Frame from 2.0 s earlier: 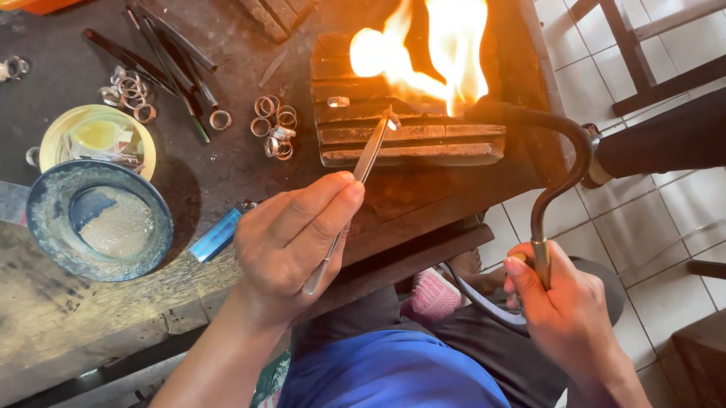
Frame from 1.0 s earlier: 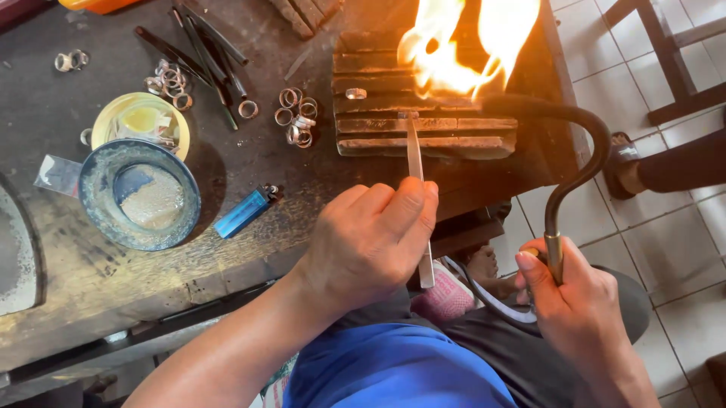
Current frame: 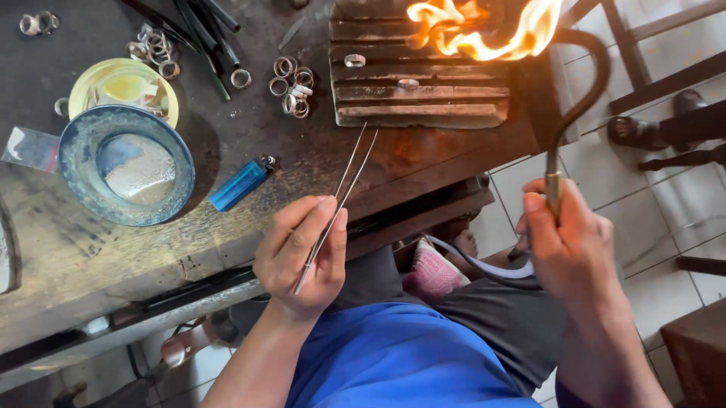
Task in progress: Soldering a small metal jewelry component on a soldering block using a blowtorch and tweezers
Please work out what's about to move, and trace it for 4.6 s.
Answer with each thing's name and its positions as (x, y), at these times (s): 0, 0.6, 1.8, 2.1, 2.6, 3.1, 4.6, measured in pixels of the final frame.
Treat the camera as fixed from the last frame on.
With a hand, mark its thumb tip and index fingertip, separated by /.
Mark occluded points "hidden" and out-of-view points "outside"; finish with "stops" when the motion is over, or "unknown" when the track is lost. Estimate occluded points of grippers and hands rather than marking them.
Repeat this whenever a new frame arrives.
steel tweezers: (338, 206) (339, 171) (368, 133) (391, 125) (402, 121) (406, 130) (371, 141)
curved blowtorch with brass handle: (585, 104) (553, 127) (556, 139) (554, 140) (556, 144) (532, 146) (529, 143)
small silver ring: (408, 84) (408, 84) (408, 84) (417, 74) (410, 65) (413, 72) (411, 76)
left hand: (340, 213)/(331, 203) (344, 168)/(335, 158) (371, 142)/(366, 128) (390, 141)/(397, 125) (405, 135)/(411, 124) (412, 146)/(416, 135) (374, 151)/(372, 137)
right hand: (535, 197)/(525, 198) (504, 208)/(505, 220) (499, 212)/(503, 215) (501, 212)/(504, 214) (503, 212)/(505, 216) (498, 216)/(502, 215) (495, 212)/(501, 216)

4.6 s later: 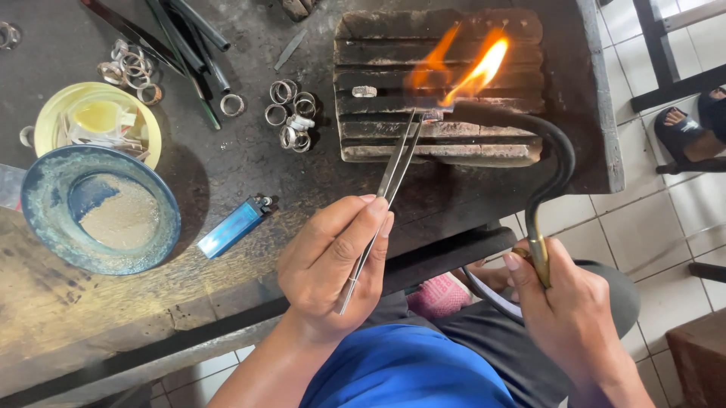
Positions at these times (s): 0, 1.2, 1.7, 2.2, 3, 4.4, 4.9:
steel tweezers: (382, 209) (367, 206) (355, 206) (354, 206) (357, 204) (354, 191) (359, 192)
curved blowtorch with brass handle: (559, 182) (636, 212) (618, 221) (627, 215) (646, 210) (609, 219) (618, 220)
left hand: (385, 218)/(384, 206) (372, 219)/(362, 200) (360, 217)/(349, 202) (357, 218)/(346, 203) (357, 214)/(350, 200) (357, 206)/(347, 193) (360, 205)/(353, 192)
right hand: (517, 259)/(522, 261) (538, 279)/(540, 280) (531, 285)/(536, 280) (536, 280)/(541, 277) (546, 277)/(548, 280) (540, 280)/(547, 268) (542, 278)/(547, 275)

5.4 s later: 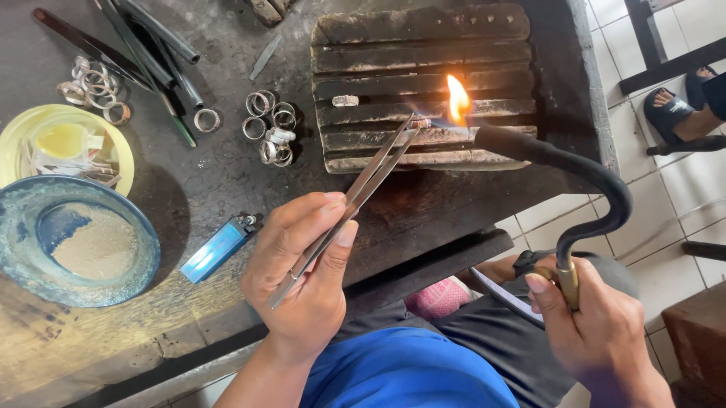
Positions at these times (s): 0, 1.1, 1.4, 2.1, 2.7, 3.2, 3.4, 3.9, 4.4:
curved blowtorch with brass handle: (614, 221) (610, 220) (607, 218) (604, 219) (610, 221) (602, 221) (600, 223) (607, 218) (576, 219)

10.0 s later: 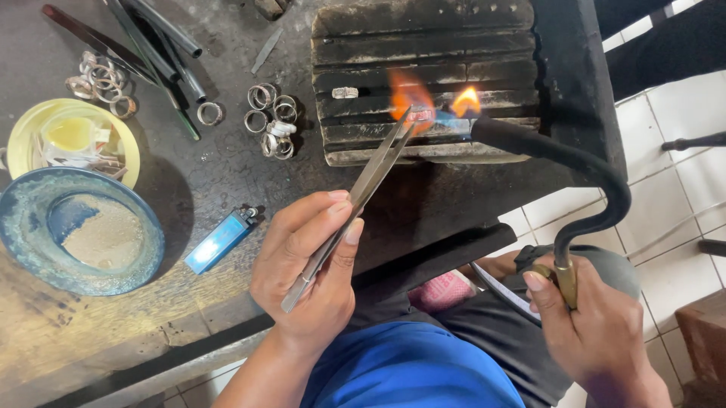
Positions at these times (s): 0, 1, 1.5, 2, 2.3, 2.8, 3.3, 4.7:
curved blowtorch with brass handle: (611, 216) (606, 213) (605, 213) (602, 215) (603, 215) (604, 217) (707, 217) (685, 195)
right hand: (537, 277)/(545, 269) (536, 279)/(545, 270) (536, 279)/(543, 270) (534, 279)/(540, 269) (534, 280)/(543, 267) (535, 281)/(542, 269) (567, 265)/(565, 263) (566, 269)/(575, 261)

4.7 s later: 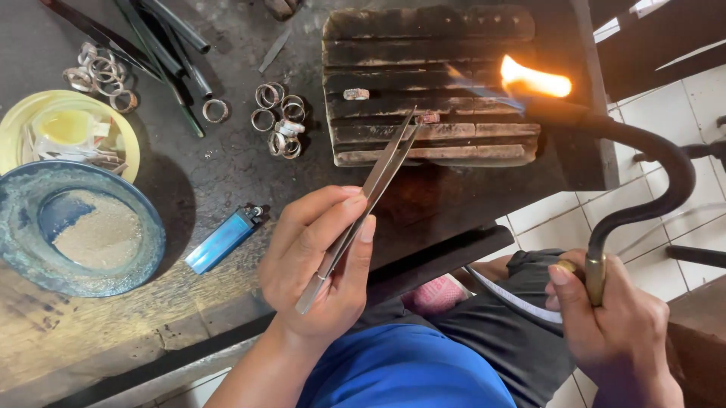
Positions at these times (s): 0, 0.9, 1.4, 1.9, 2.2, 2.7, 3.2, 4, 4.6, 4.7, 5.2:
steel tweezers: (361, 211) (358, 210) (356, 209) (359, 208) (371, 208) (374, 204) (366, 207) (385, 221) stops
curved blowtorch with brass handle: (672, 199) (582, 205) (577, 199) (578, 199) (572, 205) (570, 206) (573, 207) (574, 213) stops
left hand: (366, 221)/(360, 203) (361, 220)/(355, 204) (359, 221)/(350, 203) (362, 220)/(353, 202) (373, 220)/(367, 203) (375, 216)/(371, 200) (369, 219)/(361, 202) (387, 236)/(381, 224) stops
right hand: (562, 270)/(569, 262) (530, 274)/(534, 265) (527, 269)/(531, 264) (530, 268)/(533, 266) (527, 273)/(531, 266) (526, 272)/(529, 266) (524, 274)/(528, 268) (525, 280)/(528, 274) stops

